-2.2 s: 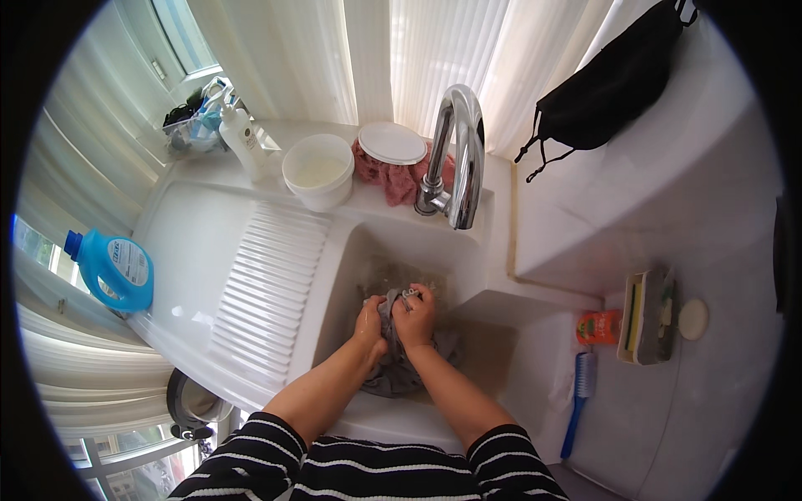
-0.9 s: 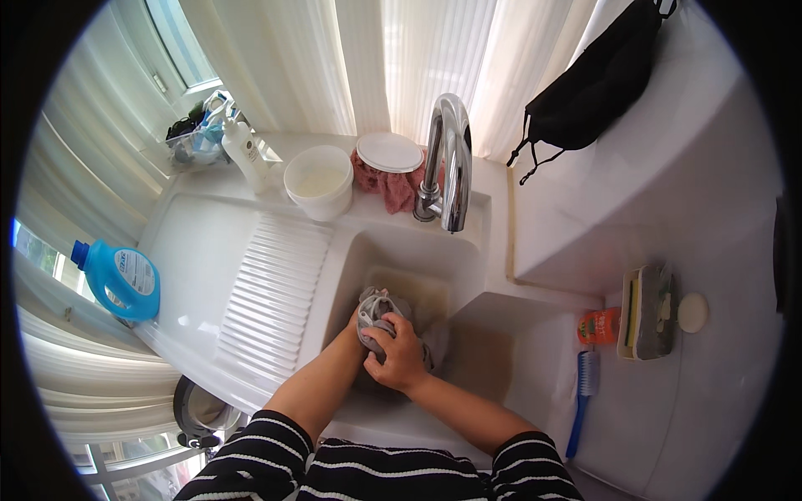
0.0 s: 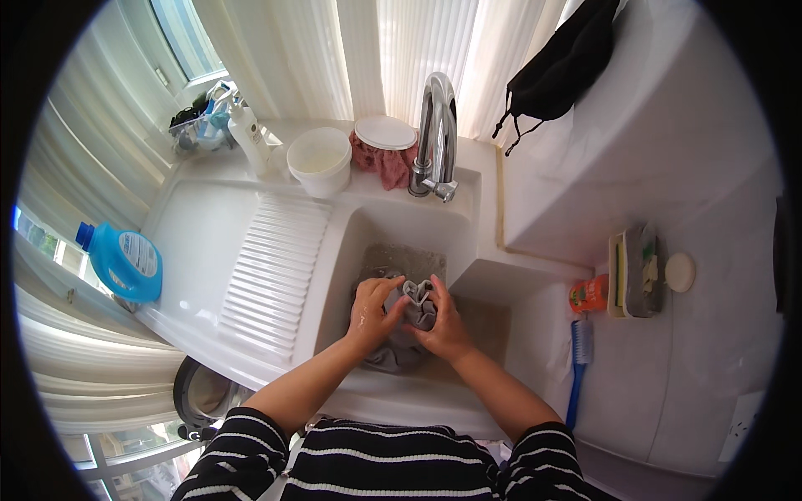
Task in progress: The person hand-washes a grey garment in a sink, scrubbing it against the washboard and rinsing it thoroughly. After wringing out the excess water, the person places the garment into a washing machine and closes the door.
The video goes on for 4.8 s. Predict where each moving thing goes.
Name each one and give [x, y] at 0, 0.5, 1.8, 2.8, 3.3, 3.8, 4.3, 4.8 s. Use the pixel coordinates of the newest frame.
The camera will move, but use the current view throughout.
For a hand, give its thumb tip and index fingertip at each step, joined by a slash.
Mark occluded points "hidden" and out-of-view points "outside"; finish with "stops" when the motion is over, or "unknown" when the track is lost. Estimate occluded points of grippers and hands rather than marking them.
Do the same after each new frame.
grey garment: [406, 323] [393, 333] [430, 324] [405, 305] [404, 307] [410, 329] [432, 336] [439, 326]
left hand: [405, 302]/[396, 281] [411, 313]/[406, 312] [455, 254]/[455, 250] [434, 327]/[428, 319] [434, 334]/[426, 330] [382, 275]/[375, 275] [378, 285]/[372, 268] [400, 275]/[405, 283]
right hand: [409, 324]/[435, 277] [418, 333]/[415, 311] [489, 282]/[501, 284] [442, 337]/[444, 334] [442, 337]/[448, 338] [496, 362]/[497, 363] [560, 341]/[565, 341] [554, 327]/[558, 316]

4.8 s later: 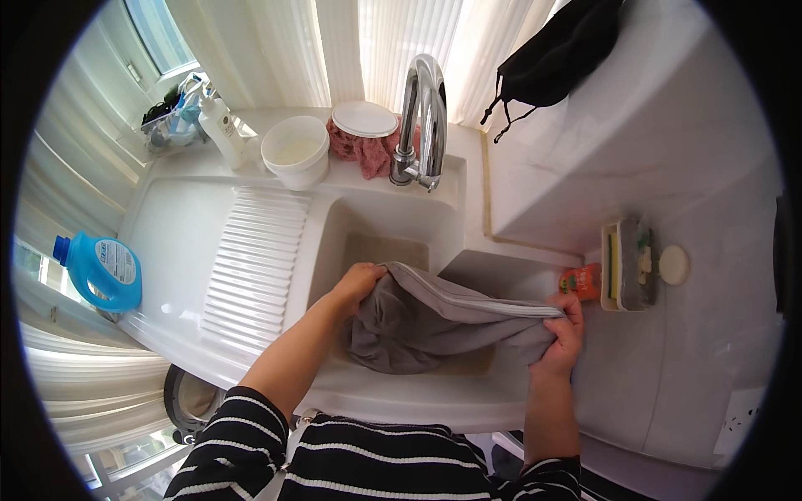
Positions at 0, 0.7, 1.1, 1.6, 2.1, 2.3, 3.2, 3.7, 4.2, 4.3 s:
grey garment: [426, 321] [391, 319] [388, 315] [393, 320] [385, 313] [383, 243] [382, 314] [374, 321] [379, 326] [383, 314]
left hand: [382, 268]/[387, 275] [378, 287]/[364, 265] [347, 258]/[356, 258] [372, 271]/[389, 272] [364, 243]/[383, 251] [356, 179]/[396, 190] [370, 292]/[361, 268] [348, 262]/[363, 261] [356, 276]/[372, 270] [356, 275]/[373, 269]
right hand: [546, 321]/[550, 309] [379, 285]/[378, 260] [379, 267]/[388, 249] [381, 282]/[391, 284] [375, 266]/[379, 269] [421, 204]/[408, 204] [379, 298]/[385, 271] [349, 306]/[350, 287] [360, 288]/[371, 289] [374, 274]/[384, 278]

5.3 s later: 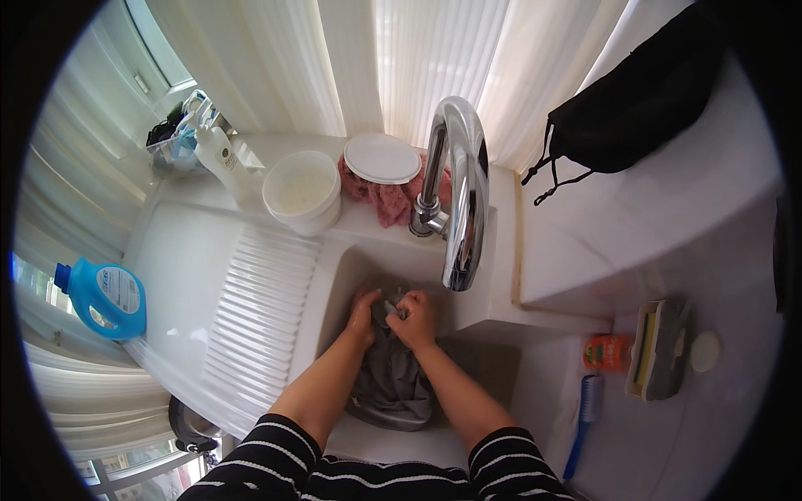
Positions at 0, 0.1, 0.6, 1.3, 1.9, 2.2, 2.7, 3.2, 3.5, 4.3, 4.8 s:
grey garment: [391, 369] [394, 377] [402, 385] [392, 360] [401, 381] [406, 358] [423, 343] [434, 351] [435, 340] [418, 339] [258, 322]
left hand: [376, 290]/[382, 290] [377, 293]/[391, 301] [390, 313]/[397, 328] [386, 316]/[372, 303] [407, 332]/[410, 344] [393, 325]/[416, 325] [375, 333]/[397, 334] [405, 338]/[424, 330] [416, 347]/[419, 335] [375, 342]/[372, 332] [224, 298]/[210, 297]
right hand: [389, 318]/[398, 314] [380, 338]/[391, 334] [402, 336]/[409, 348] [397, 329]/[408, 302] [416, 357]/[406, 347] [419, 380]/[431, 319] [452, 337]/[446, 319] [440, 344]/[426, 326] [444, 333]/[434, 321] [447, 327]/[438, 319] [303, 350]/[306, 299]

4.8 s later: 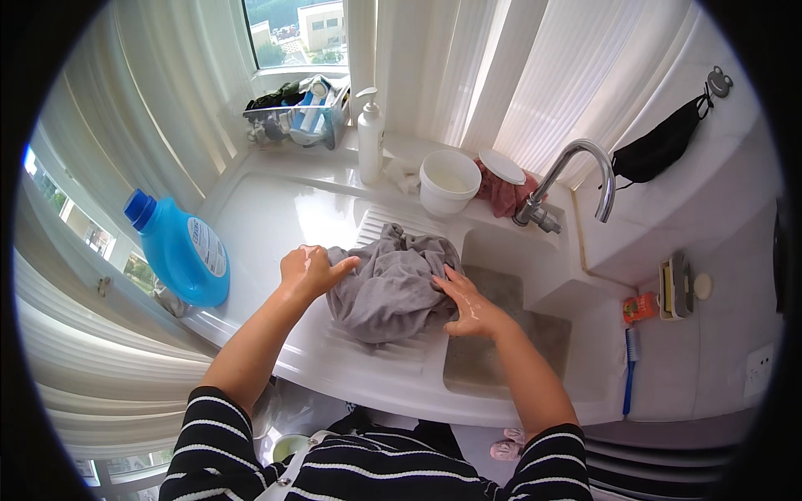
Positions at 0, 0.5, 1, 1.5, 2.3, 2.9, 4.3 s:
grey garment: [391, 286] [395, 294] [394, 289] [402, 294] [398, 285] [408, 281] [393, 280]
white plastic tub: [449, 183] [449, 183] [449, 183] [449, 183] [449, 183] [449, 183] [398, 174]
left hand: [360, 260]/[325, 265] [397, 321]/[386, 290] [404, 306]/[387, 292] [396, 339]/[385, 320] [397, 297]/[389, 275] [399, 263]/[393, 250] [368, 179]/[362, 180]
right hand: [437, 308]/[440, 265] [392, 323]/[404, 296] [395, 311]/[403, 277] [409, 289]/[417, 257] [396, 317]/[413, 282] [448, 264]/[448, 257] [435, 173]/[436, 172]

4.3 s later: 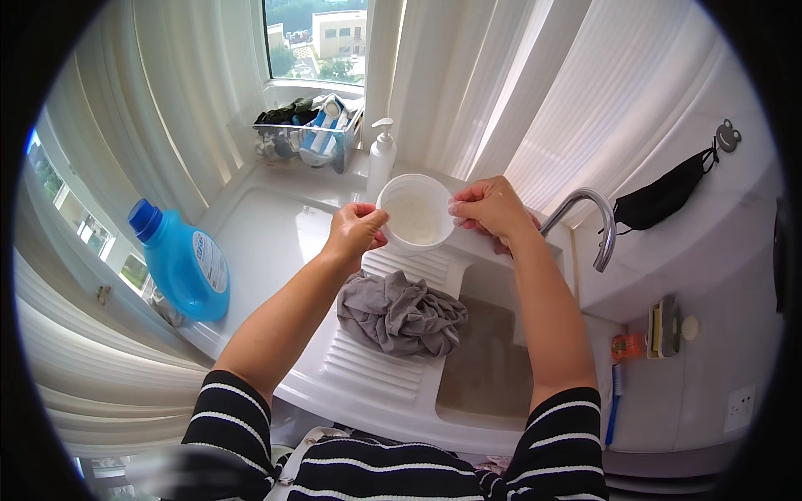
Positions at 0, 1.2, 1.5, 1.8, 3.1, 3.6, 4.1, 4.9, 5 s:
grey garment: [401, 313] [394, 313] [400, 314] [400, 319] [395, 319] [396, 310] [393, 342] [392, 300] [398, 305]
white plastic tub: [416, 212] [353, 230] [412, 217] [443, 206] [461, 177] stops
left hand: [386, 213]/[378, 211] [321, 231]/[317, 227] [376, 218]/[371, 215] [414, 206]/[409, 210] [412, 323]/[398, 307] [414, 292]/[400, 290] [393, 370]/[381, 333] [417, 292]/[393, 259] [416, 305]/[393, 272]
right hand: [452, 215]/[452, 212] [432, 317]/[432, 302] [431, 313]/[427, 302] [441, 328]/[436, 317] [395, 347]/[409, 315] [403, 320]/[417, 304] [396, 380]/[414, 348] [396, 314]/[416, 261] [398, 328]/[417, 272]

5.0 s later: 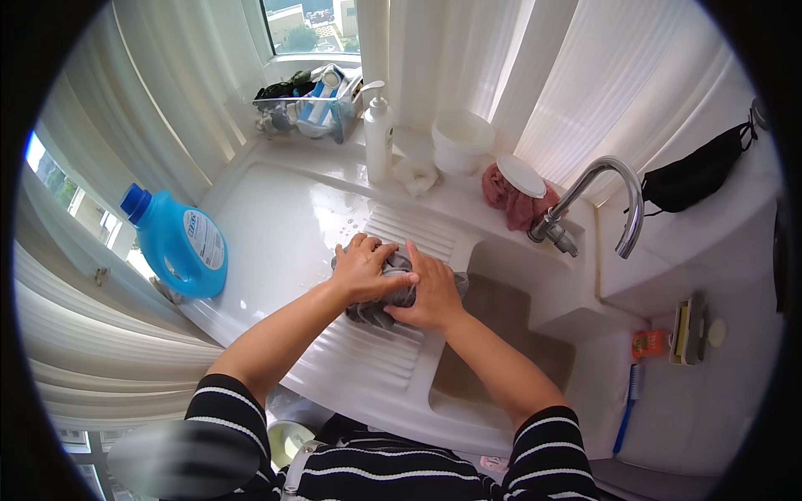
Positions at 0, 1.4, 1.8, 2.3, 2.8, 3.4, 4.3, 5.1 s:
grey garment: [391, 283] [406, 267] [393, 295] [395, 294] [387, 300] [399, 276] [392, 320] [393, 291]
left hand: [411, 283]/[388, 246] [414, 259]/[399, 239] [399, 283]/[388, 274] [394, 279]/[383, 277] [392, 298]/[377, 292] [398, 261]/[385, 257] [402, 317]/[385, 297] [401, 278]/[384, 253]
right hand: [391, 308]/[412, 247] [403, 284]/[428, 248] [393, 310]/[404, 279] [394, 297]/[410, 273] [385, 317]/[404, 296] [401, 276]/[425, 257] [401, 318]/[416, 310] [404, 300]/[423, 269]

